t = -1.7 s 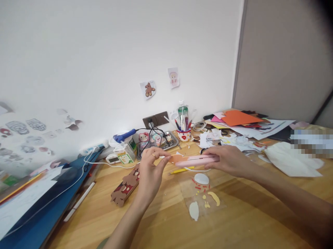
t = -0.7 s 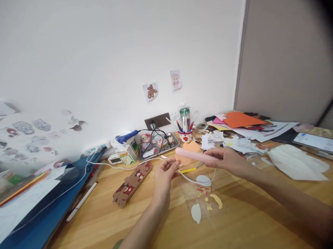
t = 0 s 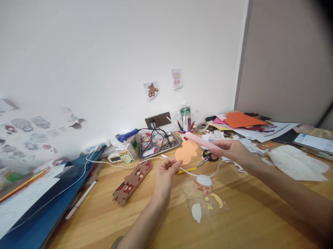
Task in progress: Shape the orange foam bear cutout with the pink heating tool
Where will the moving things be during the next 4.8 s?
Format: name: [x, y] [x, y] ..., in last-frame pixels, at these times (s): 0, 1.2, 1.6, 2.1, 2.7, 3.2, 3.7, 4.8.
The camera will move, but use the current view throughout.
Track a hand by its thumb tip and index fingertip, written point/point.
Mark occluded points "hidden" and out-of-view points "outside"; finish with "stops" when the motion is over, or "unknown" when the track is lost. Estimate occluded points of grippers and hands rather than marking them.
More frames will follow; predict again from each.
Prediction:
orange foam bear cutout: [187, 152] [206, 172] [210, 183] [211, 186] stops
pink heating tool: [207, 145] [213, 139] [209, 147] [205, 150] stops
left hand: [181, 160]/[179, 163] [196, 167]/[193, 163] [203, 172]/[200, 170] [198, 173]/[200, 173] [198, 174]/[201, 174] [196, 172]/[200, 174] stops
right hand: [213, 148]/[209, 148] [210, 159]/[211, 156] [209, 167]/[210, 163] [209, 171]/[208, 166] [209, 172]/[206, 166] [209, 170]/[207, 165] [208, 171]/[208, 167] [208, 172]/[205, 166]

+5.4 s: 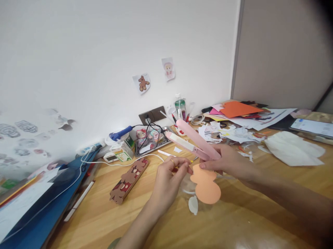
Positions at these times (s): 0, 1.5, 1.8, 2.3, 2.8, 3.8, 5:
orange foam bear cutout: [206, 184] [205, 183] [194, 177] [192, 182] [187, 163] [184, 161] [184, 161]
pink heating tool: [198, 142] [199, 140] [200, 138] [195, 147] [206, 134] [201, 137] [201, 137]
left hand: [187, 164]/[193, 169] [192, 168]/[190, 166] [194, 165]/[191, 166] [197, 168]/[195, 170] [199, 169]/[193, 160] [193, 165]/[192, 161] [192, 165]/[192, 161]
right hand: [201, 165]/[201, 162] [201, 163]/[201, 157] [201, 161]/[202, 158] [200, 165]/[196, 157] [203, 156]/[203, 155] [202, 159]/[198, 154] [202, 159]/[199, 155]

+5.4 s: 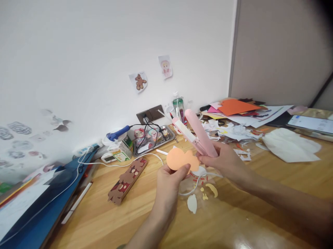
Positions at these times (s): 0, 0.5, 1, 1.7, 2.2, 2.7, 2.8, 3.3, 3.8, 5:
pink heating tool: [199, 136] [199, 137] [199, 137] [199, 137] [197, 138] [206, 131] [205, 133] [198, 140] [198, 139] [203, 135]
left hand: [190, 164]/[189, 160] [191, 164]/[190, 160] [190, 164]/[189, 158] [189, 164]/[189, 159] [192, 165]/[192, 163] [184, 162]/[183, 158] [185, 162]/[184, 159] [189, 166]/[187, 165] [191, 167]/[190, 167] [189, 164]/[188, 164]
right hand: [200, 157]/[197, 153] [200, 156]/[196, 152] [198, 156]/[196, 152] [199, 156]/[197, 152] [201, 158]/[197, 151] [202, 148]/[201, 147] [201, 149]/[200, 148] [199, 156]/[195, 150] [200, 157]/[198, 154] [200, 152]/[198, 149]

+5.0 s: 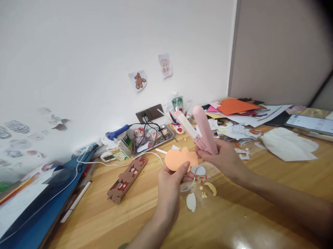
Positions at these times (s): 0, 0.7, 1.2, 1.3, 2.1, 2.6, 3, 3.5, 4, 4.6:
orange foam bear cutout: [181, 159] [169, 143] [173, 144] [173, 145] [172, 142] [168, 142] [173, 145] [173, 143] [171, 141] [174, 146]
pink heating tool: [202, 134] [188, 146] [187, 149] [187, 149] [187, 145] [197, 139] [185, 152] [188, 145] [193, 139] [189, 147]
left hand: [188, 162]/[187, 162] [167, 154]/[164, 151] [174, 156]/[172, 156] [174, 155]/[173, 156] [170, 153]/[170, 153] [167, 153]/[166, 152] [175, 156]/[173, 156] [172, 155]/[170, 156] [167, 152]/[166, 153] [166, 151]/[167, 152]
right hand: [199, 151]/[197, 148] [194, 154]/[188, 149] [193, 157]/[190, 155] [193, 156]/[190, 154] [192, 152]/[191, 152] [198, 144]/[196, 147] [189, 160]/[186, 156] [194, 153]/[191, 149] [197, 147]/[193, 145] [195, 154]/[192, 154]

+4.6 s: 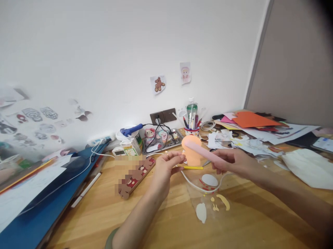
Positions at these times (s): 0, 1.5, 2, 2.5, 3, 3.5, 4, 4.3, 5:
orange foam bear cutout: [193, 151] [192, 154] [187, 153] [178, 146] [192, 155] [191, 157] [190, 158] [194, 161] [194, 160]
pink heating tool: [208, 155] [206, 156] [208, 152] [225, 142] [205, 157] [202, 157] [226, 141] [205, 159] [208, 156]
left hand: [184, 155]/[184, 156] [190, 160]/[188, 162] [191, 160]/[191, 162] [181, 154]/[180, 153] [191, 160]/[187, 159] [196, 162]/[193, 165] [191, 166]/[188, 165] stops
right hand: [214, 163]/[209, 162] [215, 164]/[209, 161] [215, 160]/[212, 161] [224, 146]/[221, 153] [213, 165]/[209, 165] [212, 165]/[207, 165] [226, 145]/[225, 153] [214, 168]/[207, 164] [217, 164]/[211, 161]

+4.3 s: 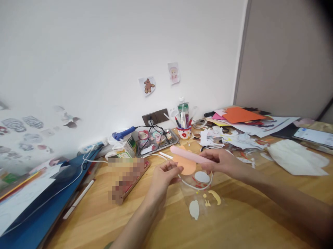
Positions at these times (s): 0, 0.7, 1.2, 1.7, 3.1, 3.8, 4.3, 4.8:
orange foam bear cutout: [183, 160] [183, 159] [183, 157] [184, 157] [180, 154] [183, 154] [179, 153] [184, 157]
pink heating tool: [194, 157] [196, 154] [199, 148] [194, 159] [209, 139] [196, 151] [206, 143] [205, 141]
right hand: [202, 165]/[197, 162] [205, 162]/[200, 159] [206, 155]/[204, 157] [201, 167]/[197, 163] [210, 147]/[209, 152] [204, 159]/[199, 156] [209, 149]/[207, 154] [210, 146]/[210, 152]

